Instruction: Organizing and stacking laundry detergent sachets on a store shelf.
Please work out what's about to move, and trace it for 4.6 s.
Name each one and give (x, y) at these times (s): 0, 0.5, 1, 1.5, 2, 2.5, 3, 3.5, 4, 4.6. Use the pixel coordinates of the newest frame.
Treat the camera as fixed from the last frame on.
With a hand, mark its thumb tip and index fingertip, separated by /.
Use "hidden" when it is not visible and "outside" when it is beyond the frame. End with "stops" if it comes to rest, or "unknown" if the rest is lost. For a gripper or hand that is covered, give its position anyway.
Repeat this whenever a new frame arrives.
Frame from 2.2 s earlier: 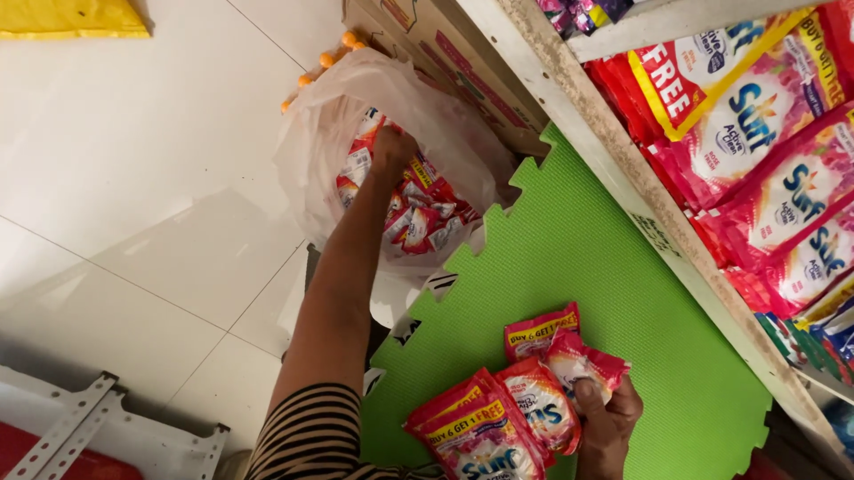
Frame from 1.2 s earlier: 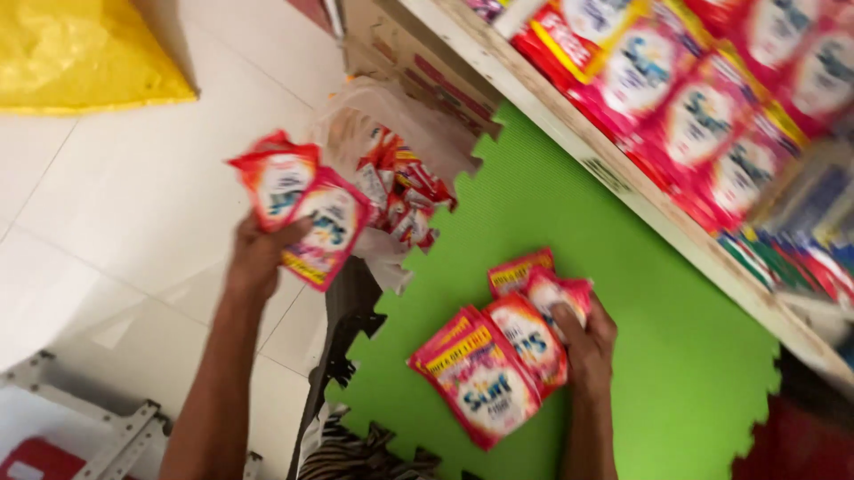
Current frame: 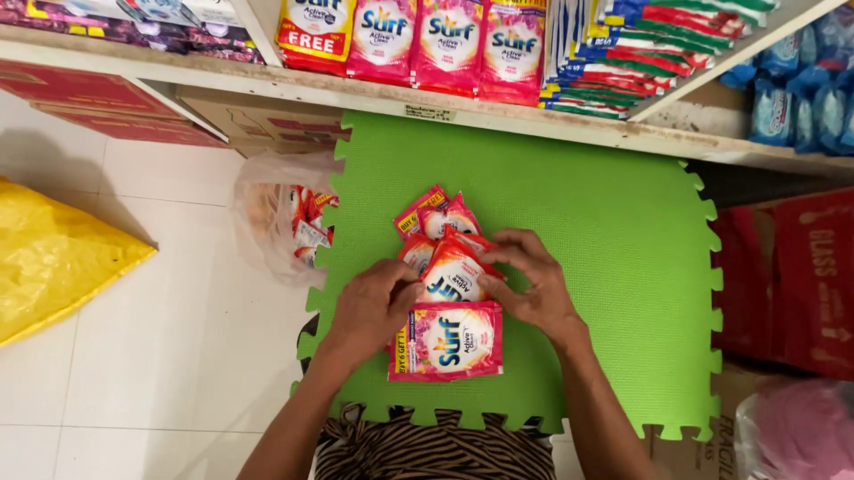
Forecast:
red-orange Surf sachet: (454, 276) (466, 285) (481, 269) (480, 245) (438, 180) (382, 20) (373, 6) (369, 13) stops
red-orange Surf sachet: (470, 249) (470, 249) (470, 249) (470, 249) (470, 249) (470, 249) (470, 249) (470, 249) (470, 249) (460, 266)
left hand: (420, 289)/(412, 283) (443, 291)/(440, 286) (464, 272)/(458, 252) (445, 235)/(446, 216) (415, 205)/(383, 152) (352, 55)/outside (365, 54)/outside (411, 27)/outside (422, 99)/(414, 49) (455, 293)/(451, 251)
right hand: (482, 282)/(485, 257) (480, 298)/(458, 269) (506, 273)/(513, 255) (510, 263)/(518, 237) (465, 205)/(456, 161) (416, 67)/(408, 13) (398, 41)/(399, 0) (432, 56)/(433, 26) (470, 208)/(473, 199) (486, 250)/(486, 243)

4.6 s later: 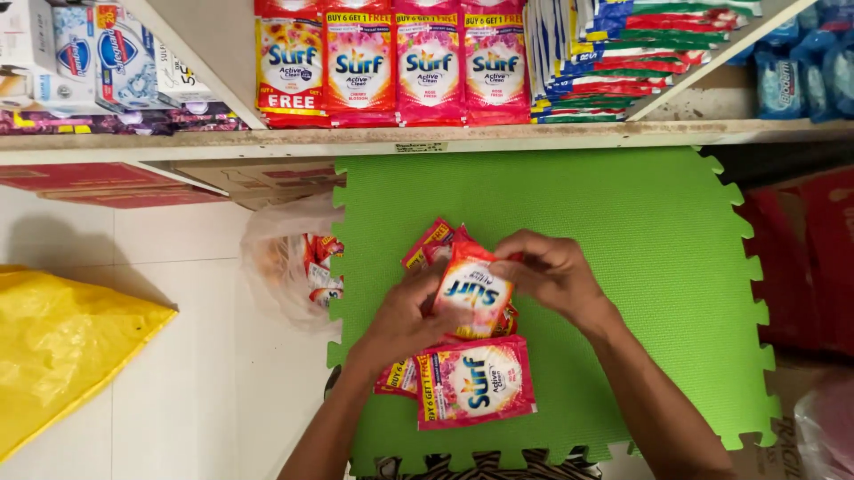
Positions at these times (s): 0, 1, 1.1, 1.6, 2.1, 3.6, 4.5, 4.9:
red-orange Surf sachet: (471, 292) (478, 263) (475, 261) (465, 233) (434, 117) (412, 61) stops
left hand: (469, 320)/(460, 278) (454, 268)/(449, 248) (456, 260)/(453, 253) (442, 241)/(427, 196) (401, 136)/(413, 93) (429, 133)/(414, 86) (439, 307)/(425, 273) (436, 303)/(427, 292)
right hand: (495, 273)/(494, 266) (484, 274)/(485, 261) (478, 270)/(478, 255) (484, 222)/(480, 196) (463, 125)/(458, 83) (468, 234)/(465, 219) (478, 310)/(484, 294) (493, 304)/(494, 295)

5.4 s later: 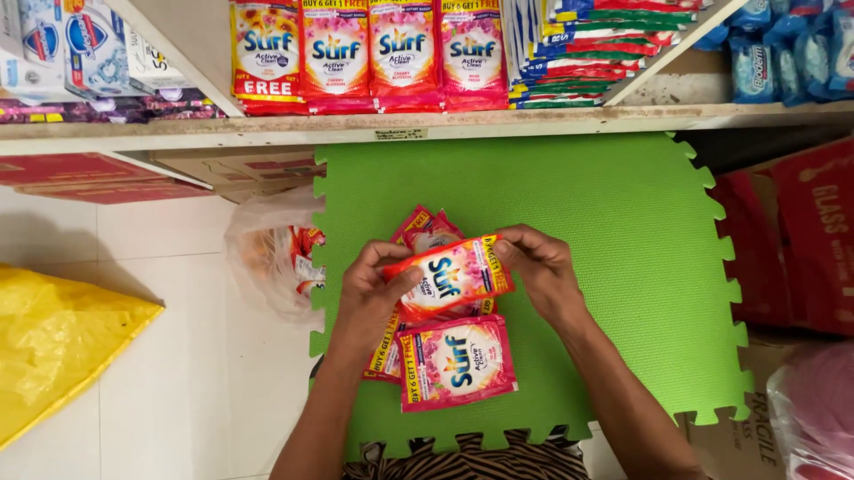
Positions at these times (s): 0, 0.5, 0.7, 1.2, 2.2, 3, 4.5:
red-orange Surf sachet: (448, 276) (457, 265) (462, 264) (439, 209) (459, 68) (462, 58) (459, 67)
pink Surf sachet: (438, 236) (438, 236) (438, 236) (438, 236) (438, 236) (438, 236) (428, 261)
left hand: (416, 269)/(406, 255) (450, 262)/(456, 256) (449, 255)/(453, 237) (400, 187)/(421, 181) (422, 60)/(446, 29) (463, 137)/(455, 55) (425, 259)/(411, 251)
right hand: (501, 245)/(492, 243) (501, 230)/(496, 212) (501, 229)/(496, 225) (472, 239)/(466, 205) (492, 121)/(495, 104) (489, 128)/(495, 108) (449, 260)/(448, 247)

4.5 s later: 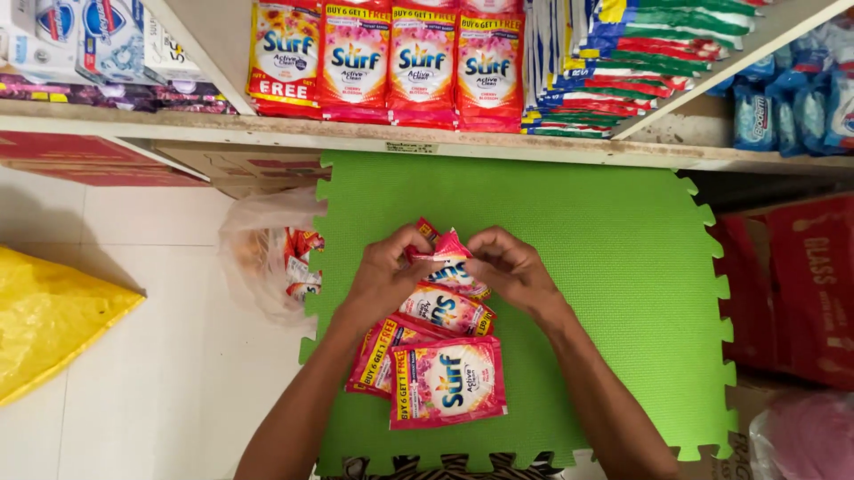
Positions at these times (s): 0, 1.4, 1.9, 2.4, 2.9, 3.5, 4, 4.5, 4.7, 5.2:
pink Surf sachet: (451, 267) (462, 259) (470, 262) (458, 258) (435, 239) (352, 65) outside stops
left hand: (441, 265)/(427, 256) (431, 286)/(431, 264) (437, 298)/(438, 287) (450, 271)/(441, 231) (428, 246)/(427, 202) (326, 87)/(292, 30) (324, 72)/(276, 13) (361, 81)/(316, 28) (366, 81)/(317, 27) (401, 185)/(389, 137)
right hand: (465, 268)/(464, 254) (508, 244)/(499, 227) (517, 244)/(513, 235) (490, 232)/(493, 199) (450, 252)/(445, 199) (377, 71)/(372, 17) outside (335, 27)/outside (334, 21)/outside (402, 142)/(403, 137)

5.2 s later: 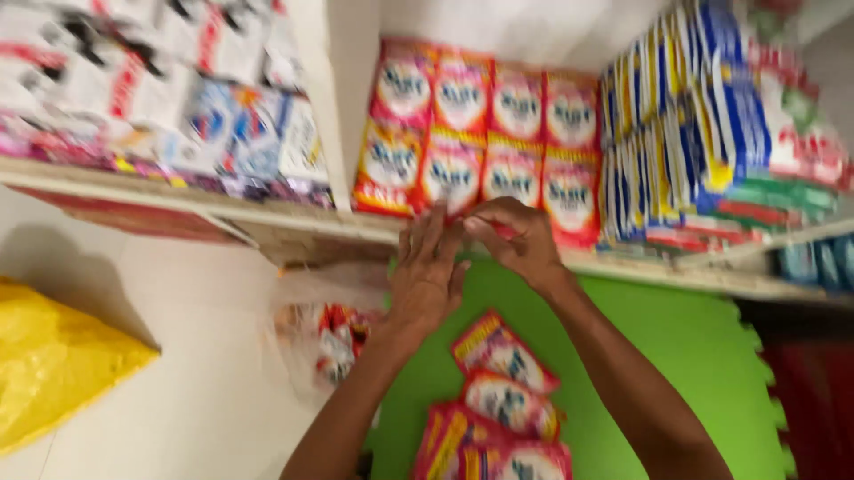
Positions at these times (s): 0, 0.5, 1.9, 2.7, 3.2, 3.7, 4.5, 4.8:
pink Surf sachet: (504, 356) (506, 343) (496, 324) (467, 108) (457, 90) (463, 75) hidden hidden
red-orange Surf sachet: (511, 407) (511, 407) (511, 407) (511, 407) (511, 407) (511, 407) (508, 389) (504, 389)
left hand: (461, 262)/(456, 217) (479, 328)/(473, 305) (493, 349)/(484, 302) (446, 159)/(408, 100) (446, 139)/(423, 98) (447, 148)/(436, 113) (477, 368)/(468, 338) (478, 386)/(463, 363)
right hand: (472, 225)/(473, 220) (506, 336)/(514, 322) (526, 347)/(505, 313) (485, 141)/(485, 79) (471, 103)/(467, 51) (431, 112)/(442, 77) (522, 388)/(529, 372) (520, 372)/(526, 366)

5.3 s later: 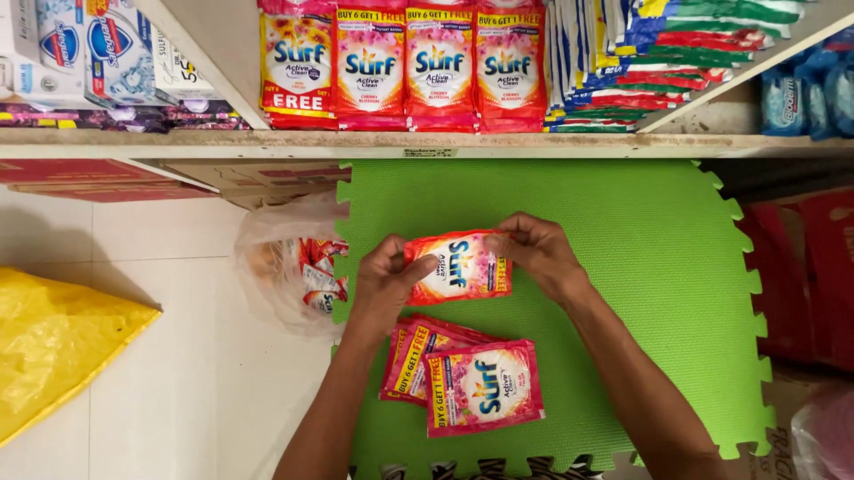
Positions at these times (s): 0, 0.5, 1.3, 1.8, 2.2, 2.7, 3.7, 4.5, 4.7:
red-orange Surf sachet: (458, 267) (451, 263) (441, 212) (440, 61) outside outside hidden hidden hidden
pink Surf sachet: (484, 387) (484, 387) (484, 387) (484, 387) (484, 387) (484, 387) (484, 387) (483, 349) (486, 347)
left hand: (434, 261)/(418, 262) (419, 274)/(407, 270) (413, 188)/(424, 178) (401, 86)/(365, 38) (405, 49)/(387, 5) (417, 50)/(402, 13) (439, 344)/(434, 325) (461, 371)/(447, 327) (448, 342)/(438, 302)
right hand: (493, 242)/(491, 238) (496, 227)/(489, 208) (470, 236)/(459, 202) (472, 93)/(466, 24) outside (404, 19)/outside (487, 354)/(479, 324) (508, 341)/(515, 335) (505, 329)/(505, 318)

